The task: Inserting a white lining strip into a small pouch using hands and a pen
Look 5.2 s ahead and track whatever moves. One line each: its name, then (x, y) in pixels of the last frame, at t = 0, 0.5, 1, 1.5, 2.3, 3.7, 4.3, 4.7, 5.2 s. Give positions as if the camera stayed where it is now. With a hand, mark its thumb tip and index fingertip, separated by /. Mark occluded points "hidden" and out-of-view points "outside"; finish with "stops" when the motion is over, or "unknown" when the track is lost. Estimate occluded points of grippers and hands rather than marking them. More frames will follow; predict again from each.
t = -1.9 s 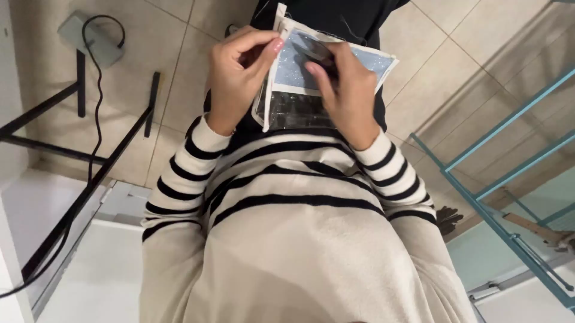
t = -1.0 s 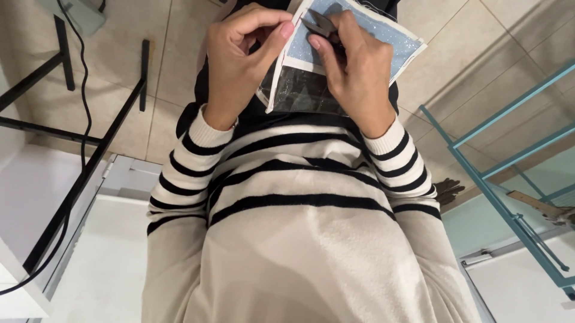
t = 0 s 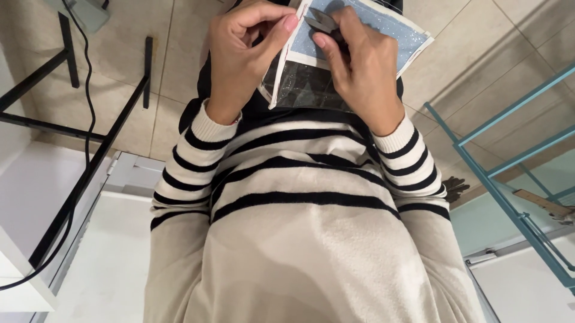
blue and clear pouch with white trim: (322, 57) (321, 58) (322, 57) (322, 58) (324, 59) (347, 34) (348, 42) (348, 44) (349, 38)
dark thread snips: (329, 27) (328, 26) (328, 27) (329, 28) (330, 28) outside (346, 14) (344, 14) (348, 8)
left hand: (296, 17)/(300, 22) (296, 16)/(301, 25) (296, 17)/(299, 26) (297, 16)/(301, 25) (298, 16)/(302, 22) outside (316, 12)/(323, 10) (321, 1)/(318, 30) (324, 1)/(324, 27)
right hand: (318, 31)/(332, 28) (317, 32)/(330, 25) (316, 31)/(330, 29) (317, 33)/(330, 28) (317, 32)/(328, 26) (348, 6)/outside (335, 22)/(341, 20) (333, 21)/(341, 21) (339, 16)/(344, 10)

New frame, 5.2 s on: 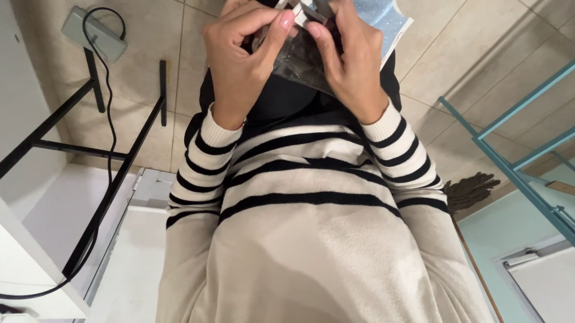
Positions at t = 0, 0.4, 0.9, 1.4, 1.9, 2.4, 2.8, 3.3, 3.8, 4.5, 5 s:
blue and clear pouch with white trim: (322, 43) (323, 46) (321, 44) (328, 33) (335, 25) (336, 32) (337, 30) (335, 50) (354, 119) (342, 124) (343, 123)
dark thread snips: (322, 14) (322, 19) (319, 16) (331, 1) (309, 40) (305, 38) (313, 23) (346, 36) (397, 102) (371, 89) (369, 88)
left hand: (292, 12)/(298, 35) (290, 11)/(295, 35) (289, 7)/(294, 34) (301, 20)/(299, 5) (272, 38)/(283, 36) (271, 32)/(282, 42) (270, 27)/(285, 32) (297, 57)/(304, 25) (357, 104)/(358, 105) (347, 80)/(353, 91) (349, 80)/(346, 95)
right hand: (312, 23)/(319, 16) (313, 28)/(318, 26) (310, 24)/(316, 25) (331, 8)/(327, 7) (299, 47)/(307, 47) (295, 47)/(304, 44) (309, 33)/(309, 33) (339, 26)/(327, 13) (350, 85)/(389, 70) (363, 93)/(375, 90) (361, 90)/(372, 88)

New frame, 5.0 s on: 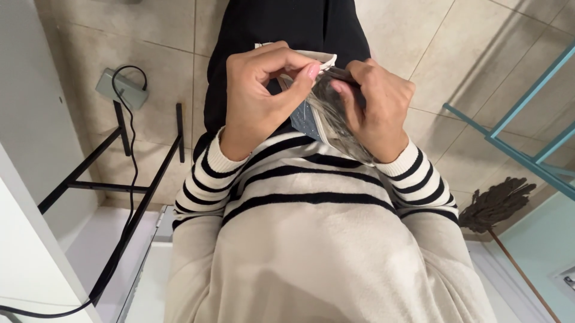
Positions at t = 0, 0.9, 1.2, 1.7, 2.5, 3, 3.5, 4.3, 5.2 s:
blue and clear pouch with white trim: (319, 103) (318, 99) (319, 102) (317, 106) (319, 107) (317, 107) (323, 89) (316, 90) (314, 95)
dark thread snips: (343, 76) (359, 68) (336, 82) (334, 83) (338, 84) (337, 83) (373, 86) (341, 62) (338, 62)
left hand: (317, 63)/(317, 78) (307, 82)/(312, 72) (307, 79)/(312, 70) (306, 82)/(310, 77) (306, 82)/(313, 74) (305, 82)/(311, 75) (311, 66)/(310, 58) (309, 65)/(315, 60) (305, 68)/(316, 62)
right hand: (336, 78)/(347, 77) (358, 73)/(361, 66) (331, 89)/(342, 80) (326, 89)/(337, 79) (333, 89)/(338, 81) (332, 87)/(337, 80) (358, 85)/(368, 78) (336, 68)/(348, 61) (335, 68)/(343, 62)

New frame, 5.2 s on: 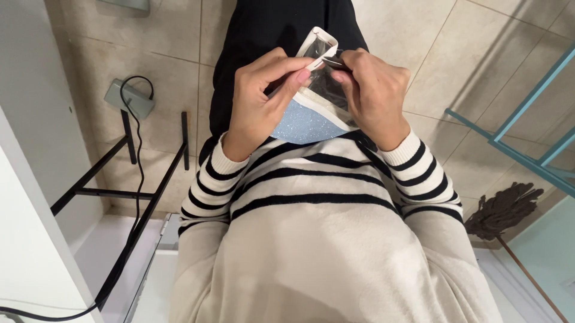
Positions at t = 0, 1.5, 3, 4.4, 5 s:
blue and clear pouch with white trim: (316, 95) (316, 90) (317, 90) (327, 66) (328, 64)
dark thread snips: (339, 64) (329, 83) (333, 83) (323, 85) (320, 86)
left hand: (307, 70)/(317, 63) (307, 88)/(302, 60) (306, 86)/(301, 65) (297, 92)/(298, 67) (298, 89)/(295, 66)
right hand: (336, 69)/(344, 64) (321, 89)/(334, 82) (322, 88)/(333, 80) (317, 93)/(325, 83) (314, 91)/(323, 84)

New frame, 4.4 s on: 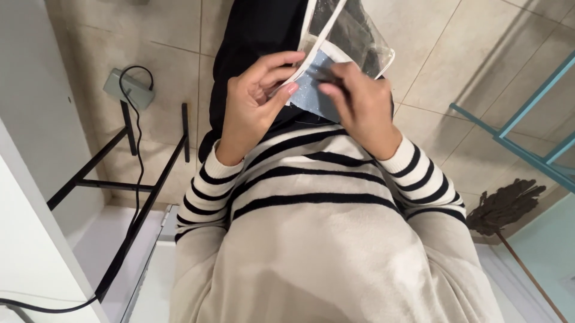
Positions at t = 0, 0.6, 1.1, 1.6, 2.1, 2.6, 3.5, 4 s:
blue and clear pouch with white trim: (332, 56) (333, 54) (337, 48) (333, 50) (339, 123) (325, 83) (317, 79) (317, 79)
dark thread snips: (327, 76) (324, 77) (331, 63) (328, 99) (406, 109) (366, 61) (349, 51) (347, 48)
left hand: (300, 83)/(301, 56) (301, 80)/(298, 55) (299, 83)/(306, 65) (287, 85)/(296, 49) (337, 115)/(346, 99) (311, 57)/(315, 56) (308, 53)/(317, 50) (310, 54)/(316, 57)
right hand: (320, 84)/(329, 74) (317, 82)/(327, 75) (325, 69)/(331, 64) (295, 108)/(330, 74) (364, 111)/(377, 112) (346, 60)/(355, 56) (342, 52)/(348, 54) (341, 50)/(344, 53)

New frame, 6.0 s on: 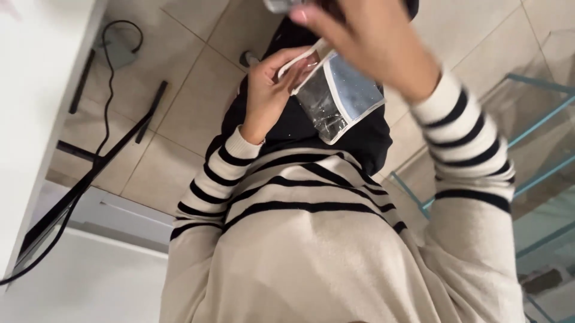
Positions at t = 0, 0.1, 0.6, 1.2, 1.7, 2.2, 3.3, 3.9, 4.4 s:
blue and clear pouch with white trim: (332, 92) (330, 93) (341, 73) (348, 76) (351, 75) (342, 76) (342, 82) stops
dark thread snips: hidden (315, 34) (356, 80) (359, 54) (384, 39) (340, 70) (345, 60) (342, 66) (343, 60)
left hand: (306, 62)/(312, 49) (308, 60)/(315, 51) (323, 53)/(326, 41) (329, 46)/(335, 42) (334, 52)/(338, 44) (325, 59)/(325, 52) (320, 58)/(319, 54) (317, 58)/(322, 53) (325, 59)/(326, 52)

